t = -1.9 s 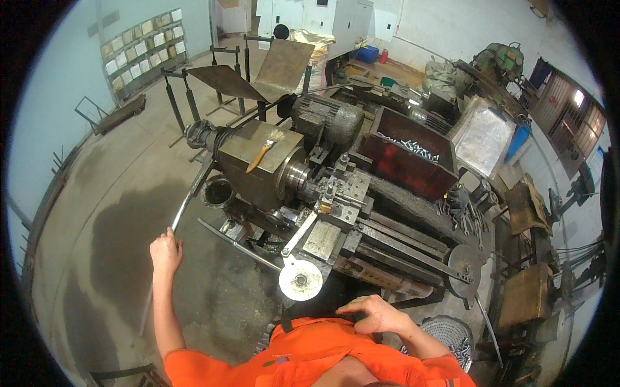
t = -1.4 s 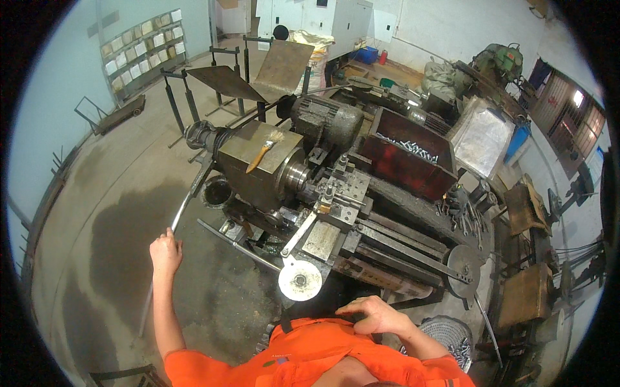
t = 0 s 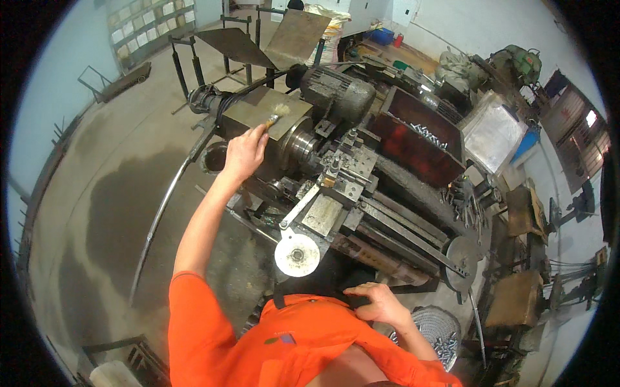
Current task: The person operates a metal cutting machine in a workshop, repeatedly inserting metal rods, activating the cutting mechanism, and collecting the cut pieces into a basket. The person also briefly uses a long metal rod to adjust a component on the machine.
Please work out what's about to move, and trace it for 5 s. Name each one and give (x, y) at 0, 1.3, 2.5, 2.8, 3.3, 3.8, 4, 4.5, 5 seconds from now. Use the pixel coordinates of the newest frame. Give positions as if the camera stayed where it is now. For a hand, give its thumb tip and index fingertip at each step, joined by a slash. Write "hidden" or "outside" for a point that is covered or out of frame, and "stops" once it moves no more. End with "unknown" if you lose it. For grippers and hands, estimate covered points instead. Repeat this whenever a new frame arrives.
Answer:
wooden-handled paintbrush: (271, 120) (326, 138) (274, 126) stops
left hand: (268, 137)/(266, 127) (326, 136)/(322, 136) (242, 127)/(238, 116) (130, 287)/(123, 268) outside/(199, 386) (204, 380)/(192, 373) stops
right hand: (359, 310)/(349, 291) (371, 308)/(366, 288) (375, 303)/(364, 285) (337, 288)/(313, 282) (283, 312)/(258, 313) stops

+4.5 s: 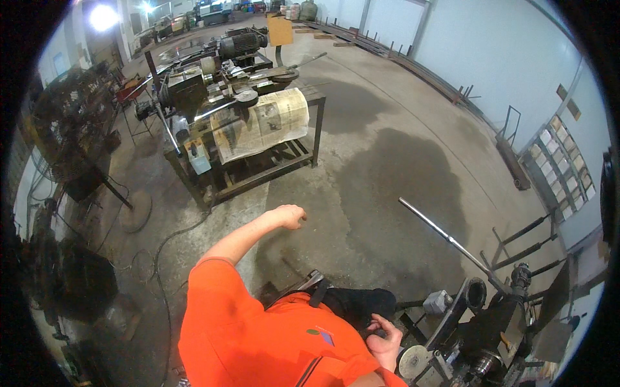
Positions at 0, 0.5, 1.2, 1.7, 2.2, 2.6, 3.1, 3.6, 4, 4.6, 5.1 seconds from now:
left hand: (298, 227)/(305, 218) (299, 227)/(306, 218) (387, 181)/(396, 170) (401, 224)/(414, 213) (406, 219)/(406, 220) stops
right hand: (373, 337)/(375, 317) (372, 337)/(374, 318) (372, 331)/(377, 313) (378, 327)/(382, 309) (371, 324)/(376, 305) (364, 324)/(369, 307) stops

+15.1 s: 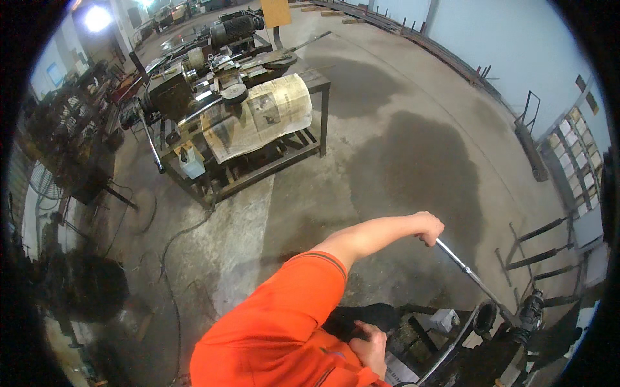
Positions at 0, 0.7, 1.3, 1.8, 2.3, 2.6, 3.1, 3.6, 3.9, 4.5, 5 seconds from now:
right hand: (353, 340)/(357, 324) (351, 345)/(354, 328) (354, 357)/(358, 341) (355, 355)/(358, 340) (355, 354)/(358, 340) (354, 355)/(357, 341) (353, 344)/(356, 332) (354, 317)/(362, 305) (354, 314)/(360, 302) (351, 313)/(358, 305) (352, 315)/(357, 306)

